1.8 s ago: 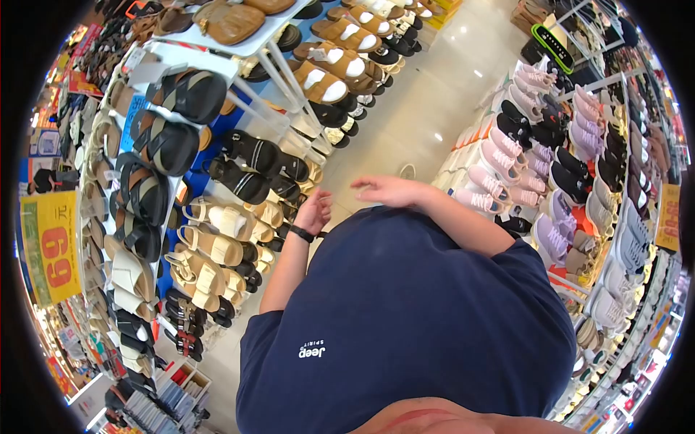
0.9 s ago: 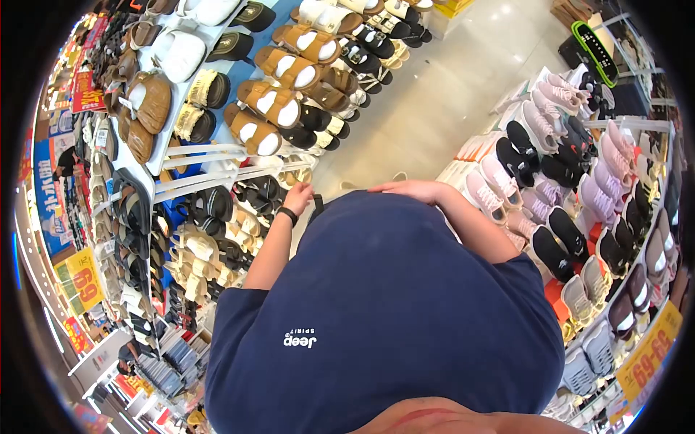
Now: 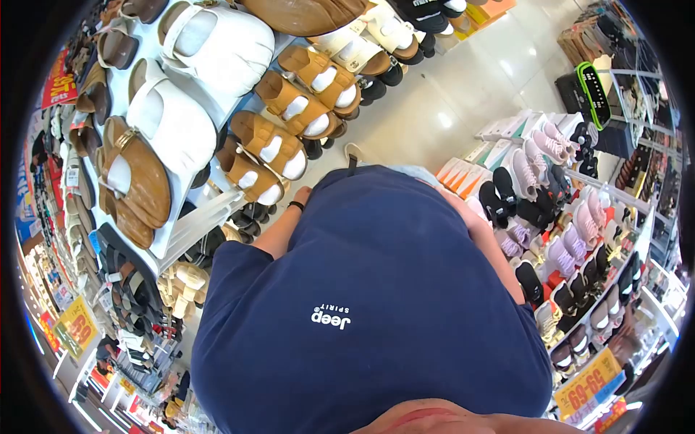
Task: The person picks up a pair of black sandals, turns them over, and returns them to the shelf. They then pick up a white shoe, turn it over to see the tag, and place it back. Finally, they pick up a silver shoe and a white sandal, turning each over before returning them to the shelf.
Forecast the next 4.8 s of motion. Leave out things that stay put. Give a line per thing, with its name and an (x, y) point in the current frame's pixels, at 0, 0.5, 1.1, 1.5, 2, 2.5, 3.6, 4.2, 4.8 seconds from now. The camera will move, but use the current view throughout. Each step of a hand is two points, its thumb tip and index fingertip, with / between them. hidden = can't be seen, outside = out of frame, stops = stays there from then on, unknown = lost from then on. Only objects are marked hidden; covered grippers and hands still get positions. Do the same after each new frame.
left hand: (315, 190)/(311, 192) (327, 205)/(324, 210) (393, 190)/(391, 192) (392, 167)/(385, 166) (395, 186)/(394, 183) (399, 184)/(401, 181) (407, 183)/(407, 172) (407, 158)/(407, 156) (440, 112)/(440, 113)
right hand: (436, 191)/(420, 184) (453, 139)/(445, 145) (482, 94)/(477, 97) (482, 94)/(469, 93) (459, 122)/(449, 123) (457, 133)/(453, 134) (463, 134)/(446, 132) (465, 119)/(461, 120) (486, 70)/(482, 78)

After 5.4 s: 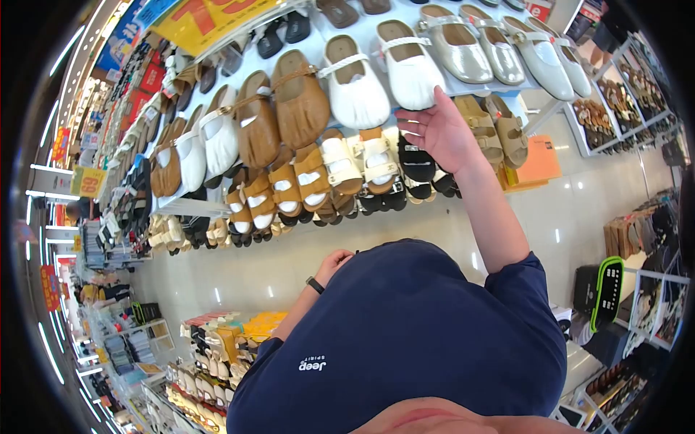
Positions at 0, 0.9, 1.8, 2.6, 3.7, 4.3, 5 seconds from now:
white mule shoe with braided strap: (409, 65) (411, 62) (311, 208) (371, 216) (378, 210) (353, 217) (292, 251)
left hand: (351, 257)/(353, 258) (357, 254)/(362, 253) (242, 240)/(208, 165) (318, 243)/(302, 217) (312, 212)/(324, 209) (286, 214)/(300, 213) (235, 240)/(248, 239)
right hand: (437, 91)/(407, 103) (422, 87)/(409, 99) (397, 218)/(381, 226) (454, 241)/(420, 166) (442, 168)/(394, 180) (420, 186)/(373, 186) (339, 238)/(308, 234)

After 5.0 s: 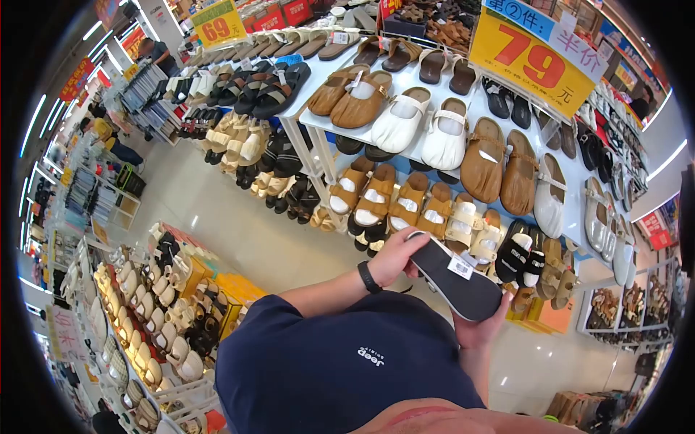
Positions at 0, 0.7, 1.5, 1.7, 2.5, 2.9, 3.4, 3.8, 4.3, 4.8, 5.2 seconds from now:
white mule shoe with braided strap: (454, 277) (453, 264) (474, 274) (470, 275) (450, 258) (460, 253) (475, 246) (469, 248) (461, 248) stops
left hand: (423, 233)/(428, 240) (408, 256)/(423, 239) (424, 267)/(441, 237) (422, 267)/(439, 237) (411, 230)/(428, 225) (423, 226)/(453, 226) (434, 237)/(466, 242) (449, 246)/(476, 252) (440, 244)/(468, 253) (434, 247)/(463, 256) (432, 254)/(458, 258)
right hand: (509, 293)/(482, 275) (510, 281)/(489, 265) (515, 297)/(516, 277) (517, 300)/(512, 277) (486, 289)/(486, 275) (475, 295)/(467, 272) (477, 295)/(474, 267) (466, 296)/(467, 266) (458, 295)/(459, 268) (456, 298)/(458, 268) (455, 301)/(456, 271)

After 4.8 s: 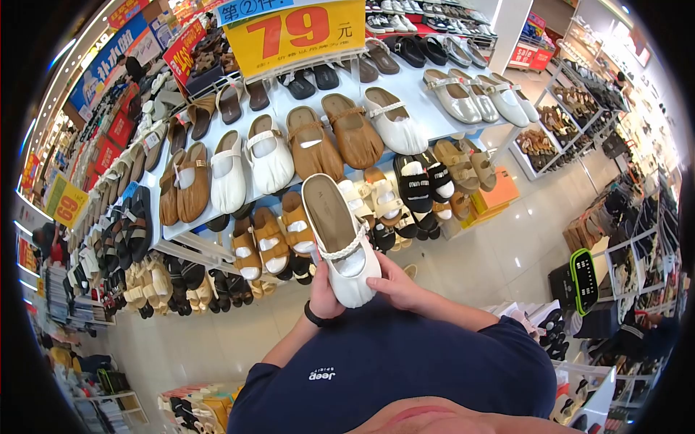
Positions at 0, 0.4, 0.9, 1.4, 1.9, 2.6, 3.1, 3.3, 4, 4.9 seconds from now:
white mule shoe with braided strap: (340, 240) (342, 241) (349, 238) (352, 238) (363, 243) (360, 245) (362, 241) (359, 249) (342, 259) (366, 253)
left hand: (317, 257)/(349, 240) (322, 261)/(349, 244) (335, 258)/(345, 237) (332, 254)/(353, 240) (337, 263)/(334, 260) (351, 275)/(341, 276) (327, 267)/(330, 265) (298, 249)/(286, 224) (286, 245)/(280, 242) (314, 239)/(315, 229)
right hand: (368, 279)/(356, 251) (370, 281)/(357, 254) (370, 270)/(358, 253) (372, 268)/(360, 251) (400, 243)/(370, 254) (399, 247)/(379, 257) (402, 244)/(379, 260) (402, 243)/(382, 270) (397, 232)/(361, 240) (415, 249)/(392, 237)

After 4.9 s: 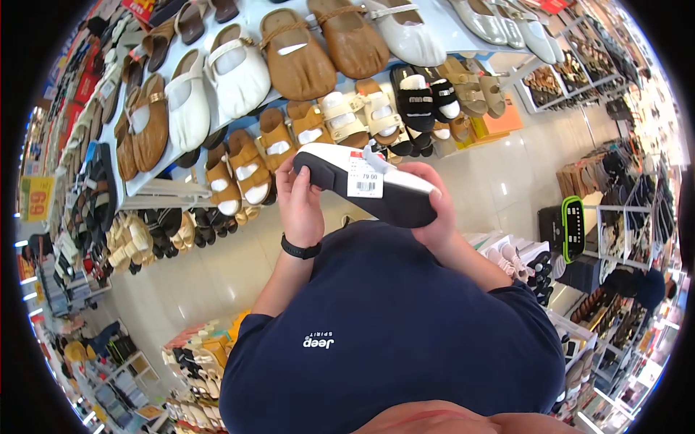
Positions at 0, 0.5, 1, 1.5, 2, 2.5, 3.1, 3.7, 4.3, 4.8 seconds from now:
white mule shoe with braided strap: (366, 184) (427, 143) (498, 81) (498, 48) (480, 27) (454, 23) (451, 29) stops
left hand: (299, 170)/(299, 157) (432, 215)/(430, 174) (538, 142)/(518, 98) (523, 85)/(523, 75) (505, 45)/(505, 46) (476, 42)/(477, 43) (463, 80)/(469, 88) (447, 125)/(443, 126) (524, 127)/(522, 127) (562, 133)/(556, 132)
right hand: (436, 190)/(402, 169) (438, 218)/(446, 198) (544, 153)/(562, 131) (536, 135)/(534, 124) (533, 142)/(530, 135) (529, 145)/(525, 141) (504, 150)/(499, 148) (480, 156)/(475, 155) (546, 150)/(543, 149) (588, 166)/(587, 164)

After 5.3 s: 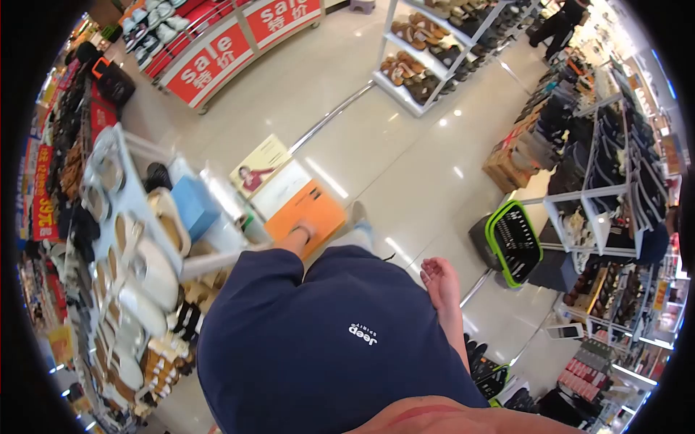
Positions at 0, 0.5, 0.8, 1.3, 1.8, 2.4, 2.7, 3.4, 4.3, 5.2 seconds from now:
left hand: (315, 225)/(311, 220) (329, 194)/(329, 201) (317, 188)/(316, 195) (319, 155)/(317, 161) (279, 132)/(283, 143) (259, 140)/(266, 149) (245, 115)/(254, 120) (162, 143)/(168, 148) (146, 193)/(152, 196) (120, 212)/(125, 213)
right hand: (440, 260)/(435, 262) (464, 191)/(466, 193) (462, 173)/(467, 178) (372, 47)/(374, 49) (306, 37)/(311, 38) (238, 59)/(243, 56) (201, 63)/(206, 62) (158, 109)/(161, 110) (123, 164)/(124, 163) (108, 205)/(109, 203)

